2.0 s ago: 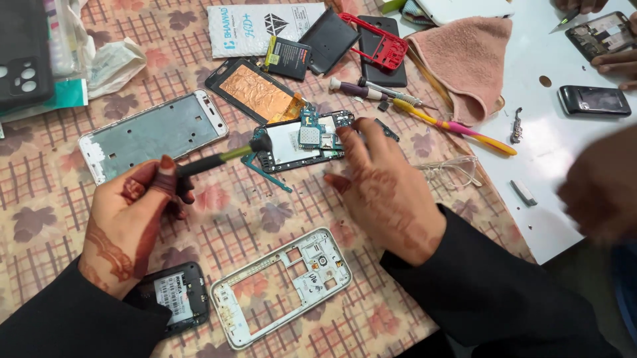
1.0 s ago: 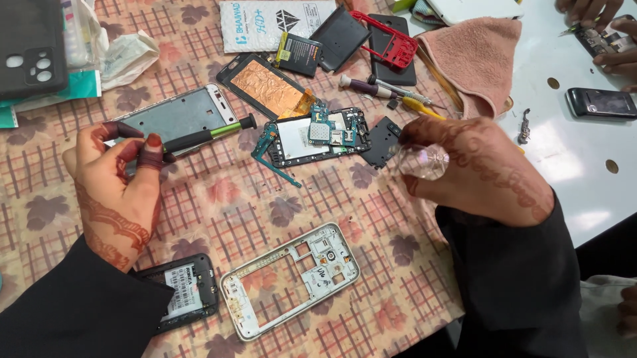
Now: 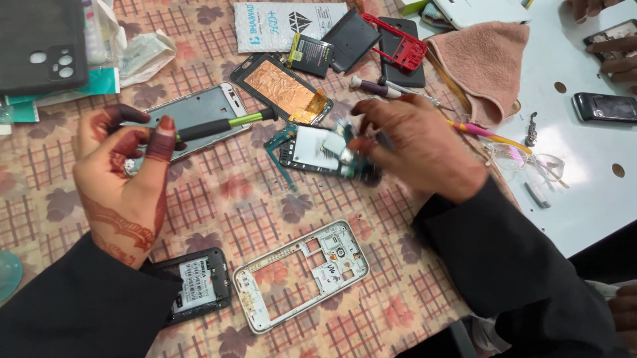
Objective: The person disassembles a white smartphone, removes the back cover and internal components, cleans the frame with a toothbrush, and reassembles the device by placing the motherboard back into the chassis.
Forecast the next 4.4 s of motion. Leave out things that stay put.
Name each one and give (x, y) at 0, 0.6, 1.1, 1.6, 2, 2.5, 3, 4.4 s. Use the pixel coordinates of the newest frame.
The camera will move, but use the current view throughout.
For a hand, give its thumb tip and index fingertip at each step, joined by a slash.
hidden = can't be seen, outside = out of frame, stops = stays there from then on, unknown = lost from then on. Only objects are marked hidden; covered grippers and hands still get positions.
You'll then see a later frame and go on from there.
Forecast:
green and black screwdriver: (203, 129) (207, 138) (195, 162) (211, 184) (216, 189) stops
yellow and pink toothbrush: (472, 129) (424, 85) (392, 145) (399, 147) (377, 133) (356, 182) (356, 206) (312, 218)
white phone frame with cutouts: (302, 275) (302, 275) (302, 275) (302, 275) (300, 270) (298, 258) stops
teal motherboard with metal shields: (343, 149) (342, 162) stops
left hand: (170, 130)/(163, 141) (175, 136)/(159, 130) (149, 172)/(135, 155) (202, 203)/(194, 168) (261, 321)/(268, 223) (247, 324)/(243, 224) (255, 322)/(240, 235) (238, 239)/(233, 218)
right hand: (356, 150)/(359, 109) (439, 104)/(436, 91) (342, 200)/(353, 125) (344, 196)/(351, 134) (364, 153)/(352, 122) (359, 191)/(347, 173) (366, 210)/(349, 199) (341, 232)/(309, 207)

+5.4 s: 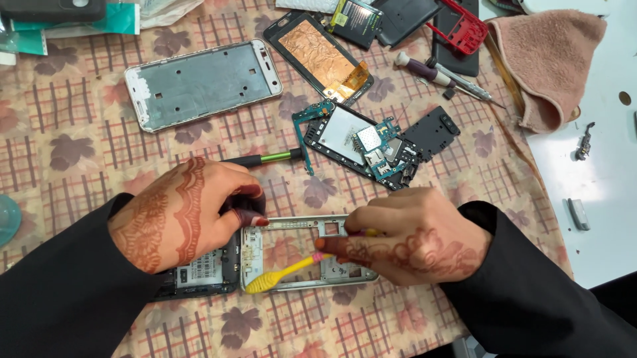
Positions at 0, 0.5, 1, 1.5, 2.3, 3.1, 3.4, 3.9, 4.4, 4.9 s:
yellow and pink toothbrush: (320, 257) (341, 261) (317, 256) (327, 267) (308, 242) (320, 228) (328, 230) (401, 194) (356, 197) (387, 178)
white phone frame with cutouts: (311, 253) (308, 260) (309, 261) (309, 262) (303, 273) (309, 273) (309, 273) (316, 251) (315, 244) (311, 229)
left hand: (245, 217)/(255, 196) (219, 228)/(228, 206) (255, 240)/(255, 216) (258, 241)/(250, 217) (254, 238)/(248, 218) (264, 263)/(240, 232) (253, 254)/(251, 220) (257, 237)/(242, 218) (249, 234)/(254, 212) (286, 276)/(295, 181)
right hand: (348, 257)/(320, 243) (359, 259)/(344, 242) (347, 262)/(327, 245) (352, 267)/(334, 252) (338, 237)/(318, 233) (359, 225)/(323, 217) (375, 231)/(337, 219) (436, 187)/(415, 177) (380, 189)/(377, 172) (405, 178)/(399, 156)

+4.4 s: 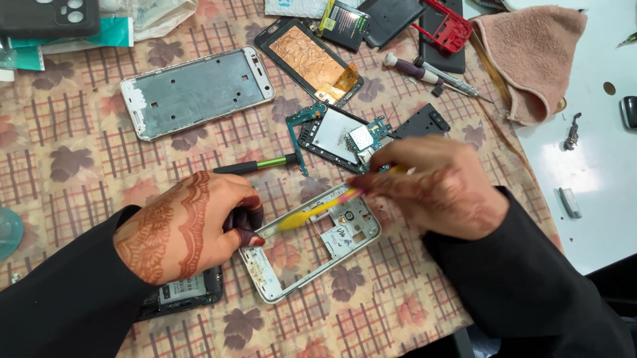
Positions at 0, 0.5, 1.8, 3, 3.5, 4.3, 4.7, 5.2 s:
yellow and pink toothbrush: (347, 196) (377, 177) (386, 199) (380, 210) (339, 246) (327, 220) (349, 192) (353, 183)
white phone frame with cutouts: (310, 244) (304, 229) (304, 226) (315, 229) (325, 247) (321, 248) (303, 235) (297, 228)
left hand: (246, 236)/(250, 215) (283, 276)/(289, 183) (274, 277)/(286, 194) (242, 290)/(262, 201) (256, 295)/(273, 223) (279, 299)/(278, 190) (265, 289)/(257, 180) (266, 280)/(271, 193)
right hand: (371, 188)/(367, 172) (394, 176)/(387, 155) (405, 198)/(387, 184) (402, 209)/(389, 191) (360, 252)/(343, 233) (340, 221)/(326, 210) (373, 196)/(358, 177) (379, 185)/(362, 165)

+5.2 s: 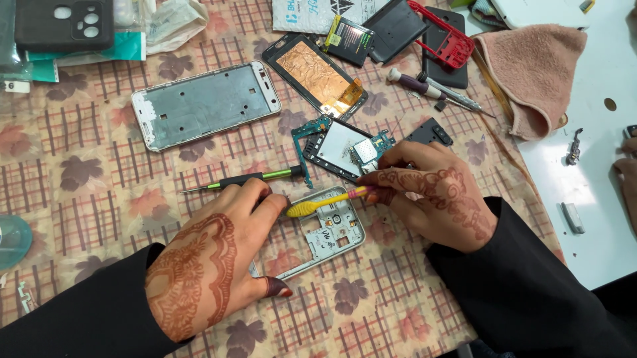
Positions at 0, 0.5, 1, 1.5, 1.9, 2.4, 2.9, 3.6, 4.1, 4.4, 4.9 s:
yellow and pink toothbrush: (356, 193) (380, 182) (372, 179) (370, 182) (386, 173) (367, 184) (391, 173) (376, 188) (387, 206) (386, 181) (377, 198)
right hand: (382, 195)/(365, 176) (392, 183)/(386, 165) (382, 186)/(380, 165) (385, 185)/(377, 167) (400, 172)/(395, 158) (382, 187)/(375, 171) (404, 174)/(400, 158) (393, 192)/(388, 176) (412, 207)/(401, 195) (409, 187)/(395, 170) (402, 202)/(389, 183)

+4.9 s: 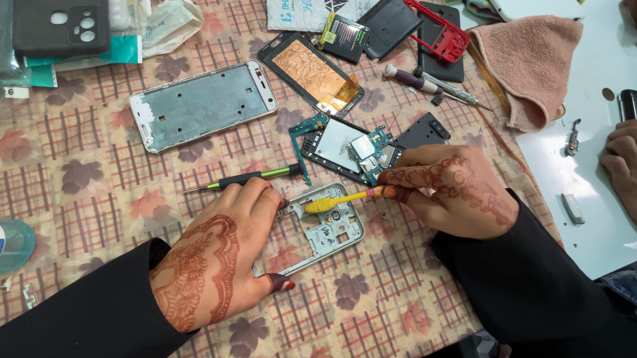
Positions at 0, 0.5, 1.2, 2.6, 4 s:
yellow and pink toothbrush: (373, 193) (390, 184) (396, 173) (399, 179) (419, 209)
right hand: (399, 196)/(385, 177) (416, 183)/(394, 167) (411, 172)/(403, 155) (412, 179)/(404, 162) (412, 211)/(426, 195)

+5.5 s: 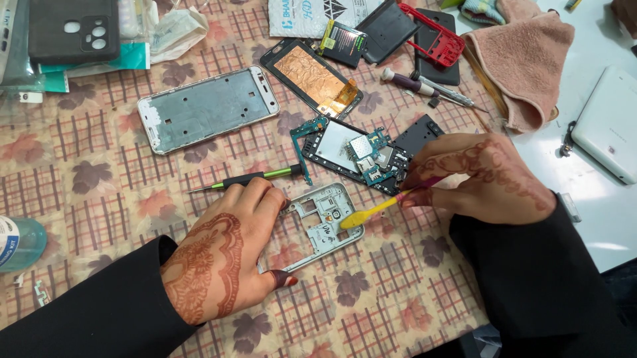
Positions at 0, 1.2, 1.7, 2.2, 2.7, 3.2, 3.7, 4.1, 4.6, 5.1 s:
yellow and pink toothbrush: (404, 196) (437, 115) stops
white phone frame with cutouts: (302, 233) (324, 258) (323, 258) (324, 256) (312, 266) stops
black phone chassis with silver plate: (353, 153) (353, 153) (361, 155) (369, 152) (338, 197) (334, 202) (334, 212) (333, 219) stops
teal motherboard with metal shields: (370, 156) (370, 156) (377, 164) (389, 160) (368, 206) (365, 211) (360, 220) (354, 226) (369, 199) (373, 187)
teal L-shaped circuit board: (299, 140) (299, 140) (299, 140) (309, 133) (276, 187) (263, 206) (274, 217) (287, 229) stops
left hand: (287, 277)/(281, 197) (298, 307)/(300, 225) (302, 307)/(299, 224) (291, 301)/(298, 225) (266, 180)/(267, 160) (259, 186)/(263, 175) (268, 195)/(269, 188) (286, 217)/(281, 196) (267, 245)/(292, 179) (284, 237)/(283, 196)
right hand: (414, 204)/(406, 180) (390, 176)/(395, 115) (376, 200)/(377, 141) (386, 204)/(396, 136) (369, 246)/(372, 176) (365, 246)/(368, 185) (367, 261)/(360, 191) (366, 261)/(351, 202) (371, 243)/(367, 167) (376, 236)/(371, 157)

